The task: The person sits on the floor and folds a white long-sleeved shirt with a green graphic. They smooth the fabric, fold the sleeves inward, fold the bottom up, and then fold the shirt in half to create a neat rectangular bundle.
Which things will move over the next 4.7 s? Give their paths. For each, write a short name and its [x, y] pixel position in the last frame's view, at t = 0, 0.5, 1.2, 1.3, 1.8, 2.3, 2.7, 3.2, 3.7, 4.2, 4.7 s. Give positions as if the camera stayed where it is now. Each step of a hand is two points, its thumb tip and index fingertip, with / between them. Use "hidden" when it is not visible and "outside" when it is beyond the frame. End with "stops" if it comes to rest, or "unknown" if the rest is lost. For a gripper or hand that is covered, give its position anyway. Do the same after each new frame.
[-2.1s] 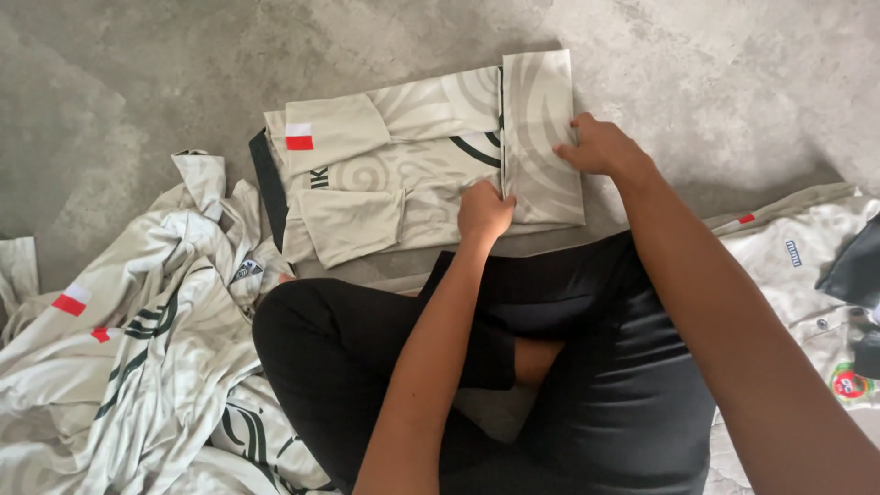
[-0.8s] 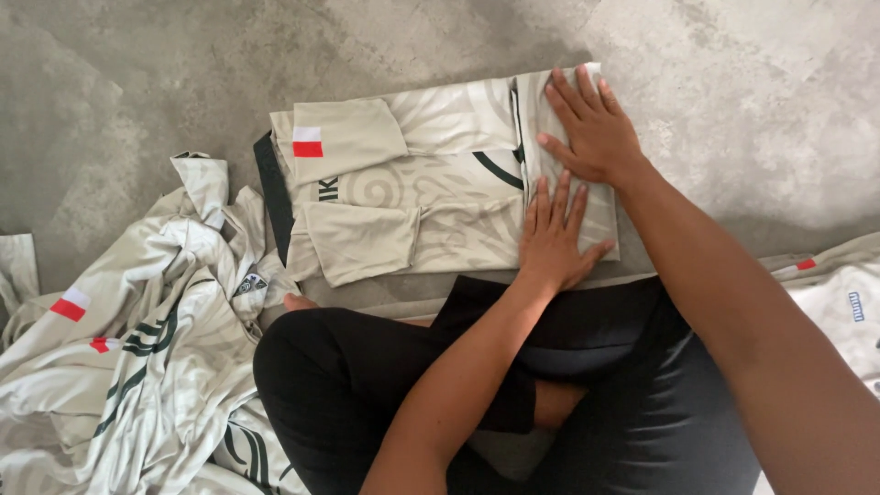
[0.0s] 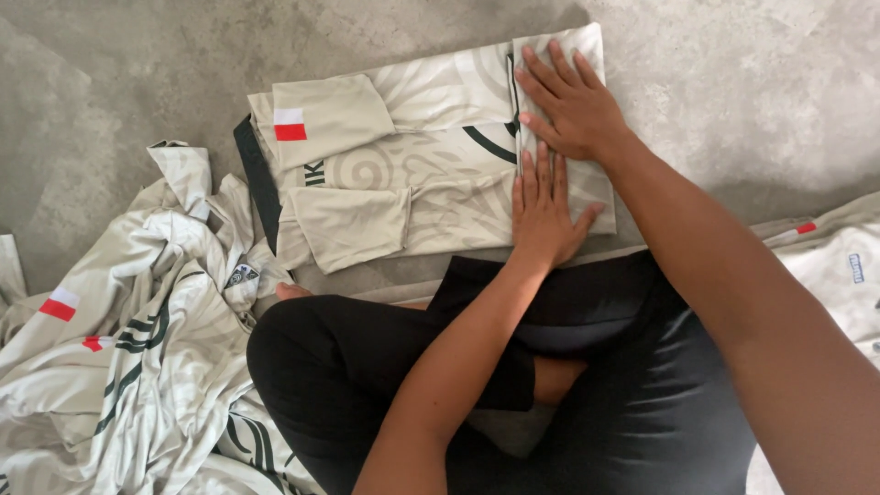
left hand: [600, 201]/[557, 151] [585, 232]/[568, 236] [532, 270]/[526, 269] [540, 289]/[527, 282] [583, 351]/[538, 322] [612, 354]/[566, 312] [618, 361]/[578, 321] [569, 282]/[548, 298] [569, 278]/[550, 285] [553, 282]/[533, 282] [300, 204]/[273, 184]
right hand: [525, 117]/[517, 67] [586, 107]/[589, 67] [578, 218]/[586, 204] [579, 224]/[589, 208] [572, 239]/[584, 218] [600, 259]/[608, 239] [571, 225]/[579, 215] [588, 144]/[607, 121] [579, 139]/[597, 105] [571, 151]/[583, 102] [579, 164]/[591, 96]

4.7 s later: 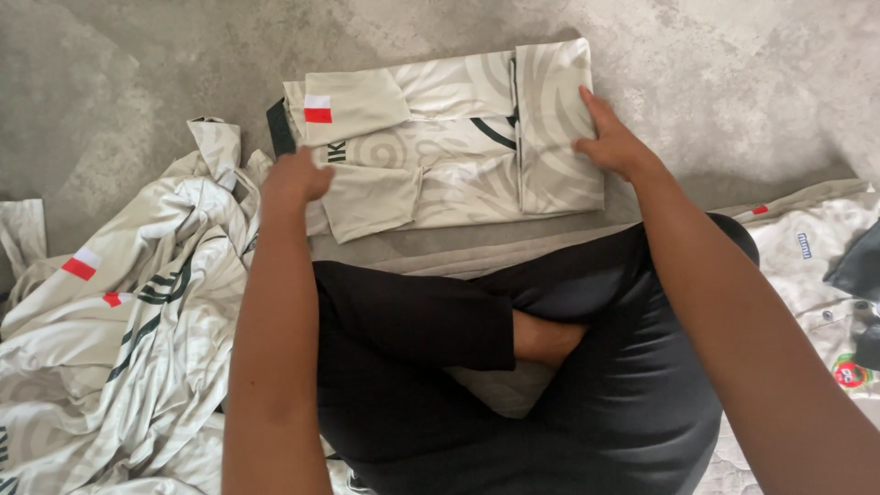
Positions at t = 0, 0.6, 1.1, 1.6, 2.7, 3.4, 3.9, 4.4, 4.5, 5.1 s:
white long-sleeved shirt with dark green collar: [443, 140] [497, 135] [479, 135] [448, 137] [429, 134] [439, 136] [495, 159] [495, 153] [494, 151] [490, 143]
left hand: [330, 168]/[305, 152] [355, 180]/[337, 180] [351, 175]/[340, 179] [360, 200]/[333, 163] [345, 170]/[338, 157] [410, 189]/[409, 181] [441, 160]/[433, 145] [420, 102]/[416, 86] [418, 103]/[415, 101] [409, 95]/[406, 98]
right hand: [574, 141]/[584, 86] [641, 131]/[650, 75] [597, 122]/[572, 67] [477, 143]/[455, 84] [366, 112]/[371, 92] [510, 111]/[528, 103] [561, 183]/[599, 188] [561, 92]/[565, 74] [562, 84]/[569, 74] [554, 80]/[562, 48]

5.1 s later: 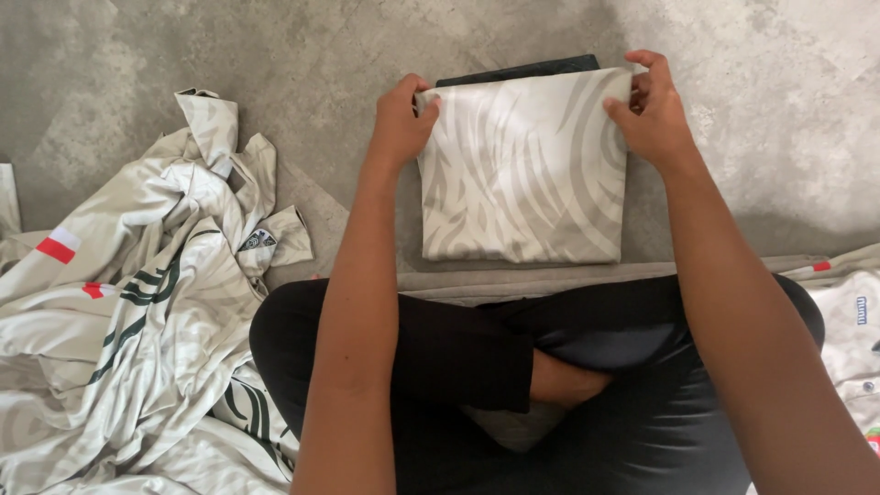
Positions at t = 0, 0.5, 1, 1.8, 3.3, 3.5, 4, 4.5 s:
left hand: [436, 97]/[431, 99] [434, 100]/[422, 107] [430, 108]/[423, 109] [455, 154]/[455, 145] [428, 112]/[420, 108] [442, 93]/[438, 74] [523, 145]/[503, 93] [522, 147]/[506, 100]
right hand: [611, 98]/[627, 59] [624, 86]/[608, 87] [609, 100]/[605, 79] [619, 84]/[609, 85] [601, 104]/[606, 71] [567, 107]/[580, 66] [531, 140]/[543, 94] [531, 145]/[546, 98]

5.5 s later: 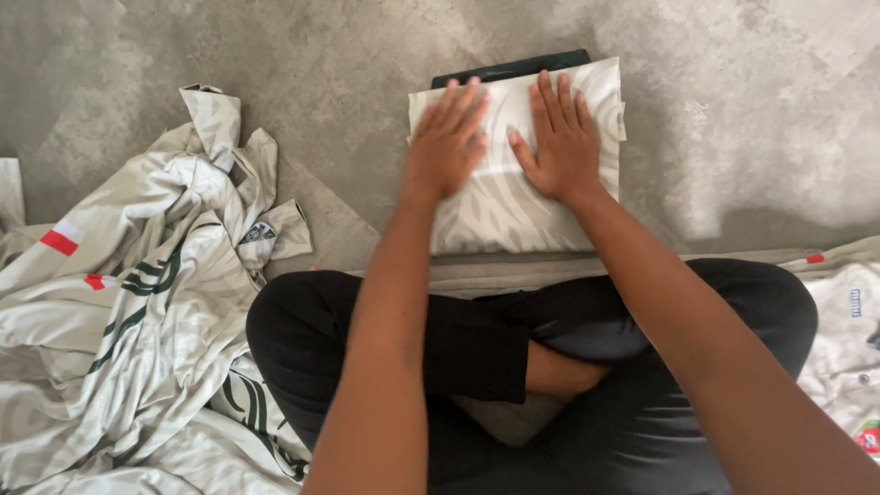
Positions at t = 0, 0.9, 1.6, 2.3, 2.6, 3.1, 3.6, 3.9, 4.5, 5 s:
white long-sleeved shirt with dark green collar: [518, 155] [560, 131] [555, 119] [553, 132] [561, 141] [567, 153] [568, 156] [565, 165] [560, 162] [570, 152]
left hand: [485, 136]/[488, 95] [483, 139]/[462, 100] [461, 169]/[433, 156] [451, 198]/[450, 203] [465, 187]/[451, 185] [494, 202]/[490, 193] [482, 161]/[475, 175] [470, 155]/[455, 163] [468, 142]/[461, 151] [486, 102]/[514, 124]
right hand: [513, 135]/[533, 84] [598, 85]/[616, 48] [623, 179]/[648, 170] [626, 200]/[639, 186] [630, 194]/[682, 167] [513, 235]/[516, 203] [524, 239]/[518, 224] [504, 262]/[509, 239] [516, 154]/[544, 137] [510, 160]/[542, 160]

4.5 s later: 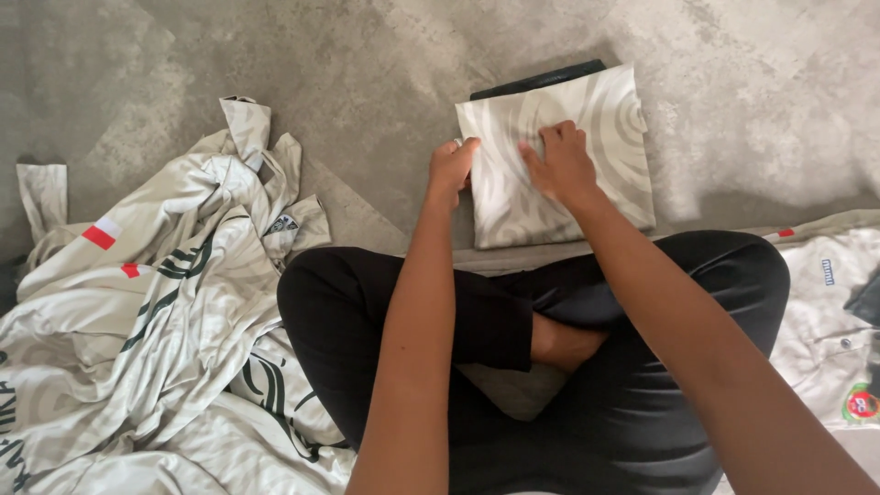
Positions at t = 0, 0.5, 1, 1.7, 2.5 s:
white long-sleeved shirt with dark green collar: [557, 157] [565, 142] [568, 149] [568, 147] [570, 139]
left hand: [475, 143]/[468, 154] [493, 93]/[515, 121] [482, 110]/[459, 109] [475, 83]/[497, 97] [495, 75]/[514, 100]
right hand: [518, 149]/[541, 136] [513, 154]/[541, 153] [530, 147]/[532, 141] [486, 169]/[516, 120] [507, 124]/[529, 124]

